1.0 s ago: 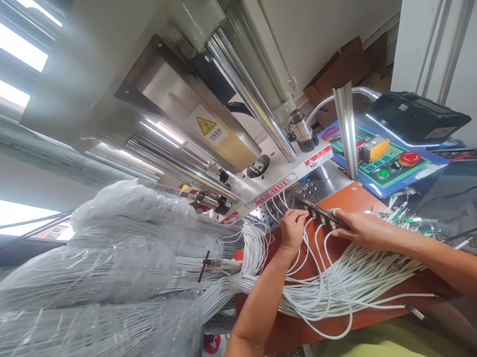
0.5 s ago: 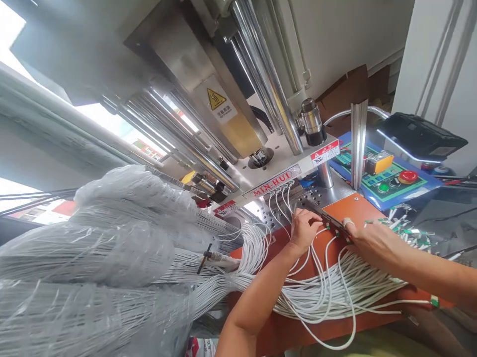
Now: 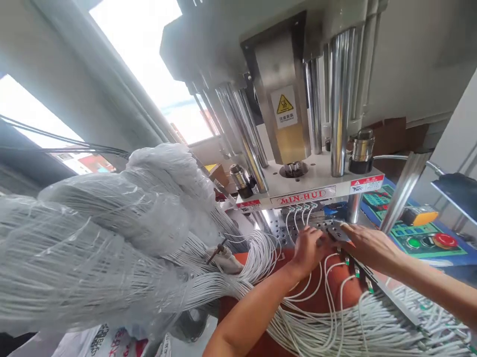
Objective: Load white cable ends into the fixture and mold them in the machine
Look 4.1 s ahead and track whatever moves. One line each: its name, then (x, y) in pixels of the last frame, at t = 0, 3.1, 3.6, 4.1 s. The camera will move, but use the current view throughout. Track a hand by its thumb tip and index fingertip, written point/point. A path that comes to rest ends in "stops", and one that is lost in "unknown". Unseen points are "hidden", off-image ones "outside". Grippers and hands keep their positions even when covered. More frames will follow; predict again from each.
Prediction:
bunch of four white cables: (300, 222) hidden (236, 227) hidden

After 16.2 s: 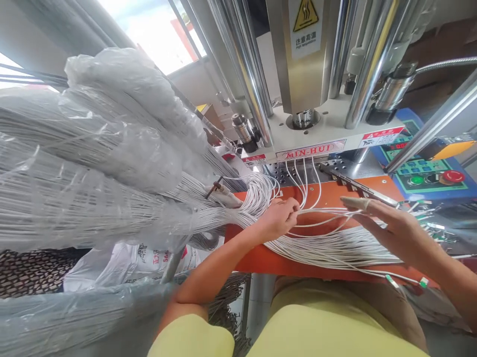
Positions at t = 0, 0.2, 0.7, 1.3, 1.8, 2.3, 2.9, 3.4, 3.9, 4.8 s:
metal fixture bar: (358, 186) (358, 186) (358, 186) (358, 186) (358, 186) (358, 186) (358, 186) (349, 183) (345, 192) (341, 193)
bunch of four white cables: (317, 211) (311, 212) (322, 222) (333, 265) (339, 262) (357, 254) (350, 252) (321, 242) (320, 244) (329, 241)
left hand: (295, 215)/(299, 215) (294, 213)/(299, 216) (315, 231)/(315, 238) (330, 294)/(323, 283) (353, 256)/(354, 268) (395, 249)/(385, 258) (387, 234)/(374, 236) (352, 213)/(341, 220) (357, 213)/(345, 217) (350, 212)/(338, 211)
right hand: (357, 217)/(343, 200) (334, 219)/(321, 202) (343, 217)/(337, 220) (350, 238)/(349, 238) (396, 221)/(374, 202) (415, 236)/(405, 200) (396, 229)/(376, 201) (373, 199)/(363, 193) (356, 209)/(345, 199) (352, 211)/(344, 194)

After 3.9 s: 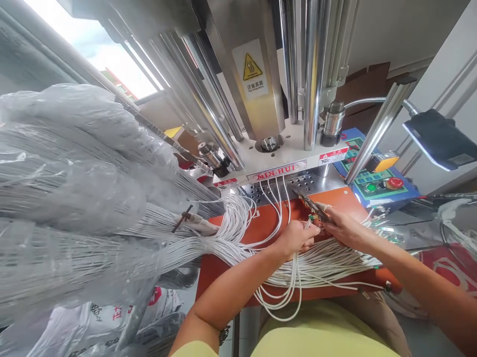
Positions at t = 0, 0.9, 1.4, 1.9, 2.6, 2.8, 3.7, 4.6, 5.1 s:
bunch of four white cables: (296, 266) (305, 260) (295, 257) (293, 256) (296, 254) (299, 255) (294, 249) stops
left hand: (325, 229)/(316, 233) (321, 227)/(310, 227) (306, 213)/(306, 218) (306, 210)/(301, 216) (315, 218)/(310, 223) (315, 216)/(308, 221) (298, 198)/(298, 203) (303, 213)/(303, 213) (298, 214)/(305, 214)
right hand: (324, 224)/(315, 214) (323, 225)/(315, 209) (315, 230)/(315, 212) (317, 228)/(314, 207) stops

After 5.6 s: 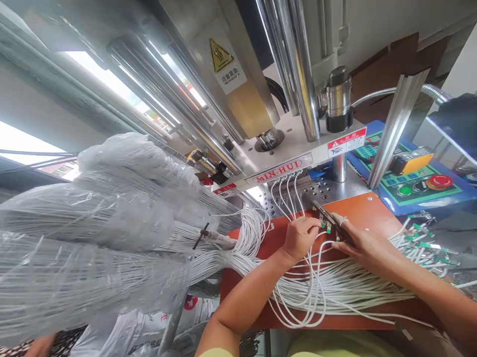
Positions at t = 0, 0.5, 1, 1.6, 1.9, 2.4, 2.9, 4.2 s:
bunch of four white cables: (288, 197) (288, 197) (288, 197) (288, 197) (288, 197) (288, 197) (288, 197) (281, 220)
bunch of four white cables: (315, 268) (306, 268) (304, 267) (307, 267) (310, 264) (317, 262) (317, 263) (281, 271)
left hand: (315, 226)/(323, 226) (315, 225)/(323, 226) (316, 226)/(323, 227) (314, 222)/(322, 223) (308, 213)/(308, 203) (310, 216)/(316, 218) (310, 215)/(317, 216) (292, 190)/(293, 195)
right hand: (335, 240)/(332, 217) (335, 241)/(332, 220) (336, 240)/(333, 218) (334, 240)/(333, 222) (335, 241)/(332, 221) (337, 238)/(332, 214) (337, 238)/(332, 216) (281, 182)/(283, 185)

